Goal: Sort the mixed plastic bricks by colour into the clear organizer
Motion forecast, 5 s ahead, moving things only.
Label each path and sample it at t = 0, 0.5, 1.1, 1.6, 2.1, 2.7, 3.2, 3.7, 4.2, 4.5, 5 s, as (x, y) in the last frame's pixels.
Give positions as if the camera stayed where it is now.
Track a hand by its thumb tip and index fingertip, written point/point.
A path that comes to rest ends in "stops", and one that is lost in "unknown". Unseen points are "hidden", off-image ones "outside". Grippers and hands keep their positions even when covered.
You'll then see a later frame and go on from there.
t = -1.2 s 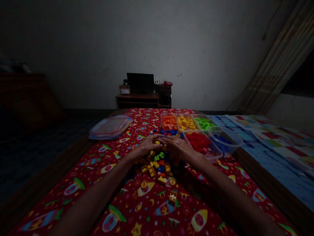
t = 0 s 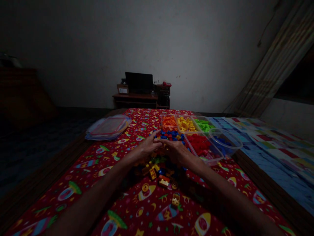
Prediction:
small yellow brick: (176, 135) (188, 122) hidden hidden hidden hidden hidden hidden hidden hidden hidden
small yellow brick: hidden hidden hidden (158, 142) (189, 118) hidden hidden hidden hidden hidden hidden
small yellow brick: hidden hidden hidden hidden hidden hidden hidden (157, 148) (184, 123) hidden hidden
left hand: (164, 145)/(162, 131) (155, 143)/(157, 140) (149, 157)/(149, 155) (158, 145)/(152, 152) (140, 165)/(144, 155) (147, 158)/(150, 155) (153, 155)/(153, 153) (155, 150)/(152, 155) (155, 152)/(155, 144) (156, 149)/(154, 145) (156, 146)/(155, 147)
right hand: (165, 150)/(157, 143) (187, 122)/(186, 119) (163, 153)/(159, 150) (161, 150)/(155, 144) (188, 120)/(188, 119) unknown

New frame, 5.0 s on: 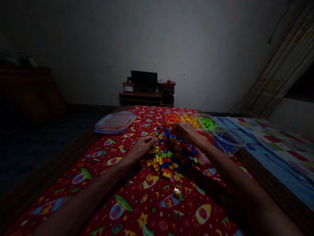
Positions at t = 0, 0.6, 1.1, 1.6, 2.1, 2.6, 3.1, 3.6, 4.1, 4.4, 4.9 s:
pile of mixed plastic bricks: (167, 152) (167, 152) (163, 151) (169, 144) (166, 149) (170, 148) stops
orange brick: hidden hidden hidden hidden hidden (163, 143) (164, 138) (174, 126) hidden hidden hidden
left hand: (160, 139)/(158, 141) (159, 136)/(157, 131) (144, 141)/(147, 136) (151, 144)/(154, 136) (147, 169)/(152, 148) (156, 150)/(159, 143) (166, 141)/(163, 139) (164, 132)/(163, 134) (161, 140)/(164, 139) (160, 153)/(163, 148) (166, 142)/(167, 131)
right hand: (173, 130)/(174, 131) (156, 145)/(154, 144) (169, 145)/(165, 136) (162, 174)/(155, 169) (173, 132)/(170, 130) (175, 139)/(171, 138) (170, 139)/(166, 137) (175, 129)/(176, 131) (175, 129)/(175, 131) (177, 140)/(175, 142) (175, 136)/(174, 135)

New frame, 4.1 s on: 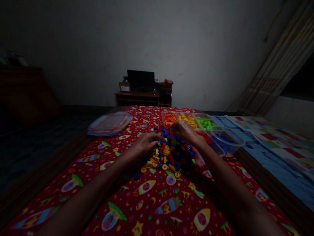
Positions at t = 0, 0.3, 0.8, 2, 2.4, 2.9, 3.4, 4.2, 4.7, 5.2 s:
left hand: (158, 142)/(160, 141) (157, 155)/(160, 150) (163, 144)/(163, 132) (149, 164)/(150, 160) (144, 145)/(144, 146) (150, 144)/(145, 148) (161, 148)/(161, 148) (146, 143)/(147, 143) (146, 149)/(144, 151) (142, 148)/(143, 148)
right hand: (173, 130)/(172, 132) (175, 141)/(173, 143) (172, 138)/(171, 136) (167, 151)/(167, 153) (168, 148)/(167, 148) (169, 147)/(166, 148) (162, 149)/(159, 145) (169, 139)/(170, 143) (165, 153)/(160, 151) (154, 162)/(154, 161)

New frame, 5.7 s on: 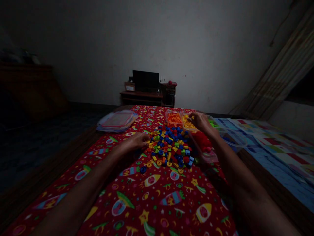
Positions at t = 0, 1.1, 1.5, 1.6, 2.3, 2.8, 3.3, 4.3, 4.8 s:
pile of mixed plastic bricks: (168, 148) (168, 148) (172, 151) (172, 151) (171, 151) (175, 151) (177, 149) (179, 150) (176, 148)
left hand: (147, 145)/(147, 146) (155, 143)/(157, 145) (161, 142)/(166, 137) (162, 145)/(169, 139) (161, 142)/(164, 133) (164, 143)/(166, 129) (165, 142)/(167, 135) (164, 156)/(173, 149) (153, 138)/(156, 133)
right hand: (188, 120)/(189, 120) (172, 142)/(166, 139) (177, 140)/(169, 137) (179, 139)/(170, 135) (175, 142)/(172, 142) (167, 142)/(165, 140) (173, 132)/(172, 132) (177, 128)/(177, 134) (193, 122)/(193, 128)

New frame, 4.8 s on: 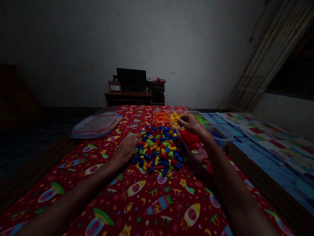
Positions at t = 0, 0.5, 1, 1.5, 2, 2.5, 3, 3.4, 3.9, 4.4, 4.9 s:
pile of mixed plastic bricks: (158, 149) (158, 149) (158, 149) (158, 149) (158, 149) (158, 149) (154, 145) (163, 148) (152, 155) stops
green brick: hidden hidden hidden hidden hidden (202, 119) (194, 117) hidden hidden hidden hidden
left hand: (137, 141)/(141, 134) (140, 141)/(143, 137) (146, 143)/(149, 140) (145, 138)/(145, 135) (149, 144)/(150, 134) (150, 143)/(153, 137) (182, 168)/(184, 166) (160, 146)/(164, 142) (149, 139)/(150, 136) (149, 138)/(151, 133) (149, 142)/(149, 143)
right hand: (179, 120)/(180, 126) (198, 119)/(197, 123) (169, 140)/(164, 138) (163, 138)/(162, 138) (163, 140)/(163, 137) (203, 122)/(201, 122) (193, 119)/(191, 120) (177, 130)/(174, 130) (162, 143)/(161, 142) (161, 148)/(158, 145) (161, 140)/(160, 141)

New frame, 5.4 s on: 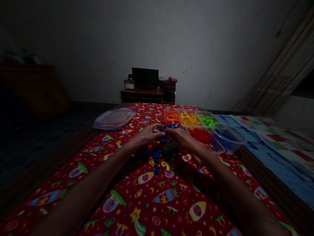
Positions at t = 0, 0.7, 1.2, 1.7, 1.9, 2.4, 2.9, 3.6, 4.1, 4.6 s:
pile of mixed plastic bricks: (162, 148) (162, 148) (162, 148) (162, 148) (162, 148) (162, 148) (162, 148) (163, 144) (167, 144) (162, 146)
green brick: (189, 128) (215, 117) hidden hidden hidden hidden hidden hidden hidden hidden
green brick: hidden hidden hidden hidden hidden (166, 135) (167, 134) (216, 119) hidden hidden
left hand: (166, 134)/(165, 128) (161, 136)/(163, 133) (160, 141)/(164, 141) (158, 136)/(161, 137) (158, 136)/(161, 136) (155, 131)/(158, 132) (162, 134)/(164, 134) (195, 180)/(197, 175) (167, 144)/(168, 145) (158, 132)/(159, 133)
right hand: (167, 140)/(162, 133) (212, 119)/(211, 116) (177, 140)/(173, 140) (173, 138)/(170, 135) (170, 142)/(166, 137) (173, 140)/(168, 135) (169, 138)/(163, 133) (213, 120)/(213, 117) (180, 134)/(179, 138) (176, 139)/(169, 138)

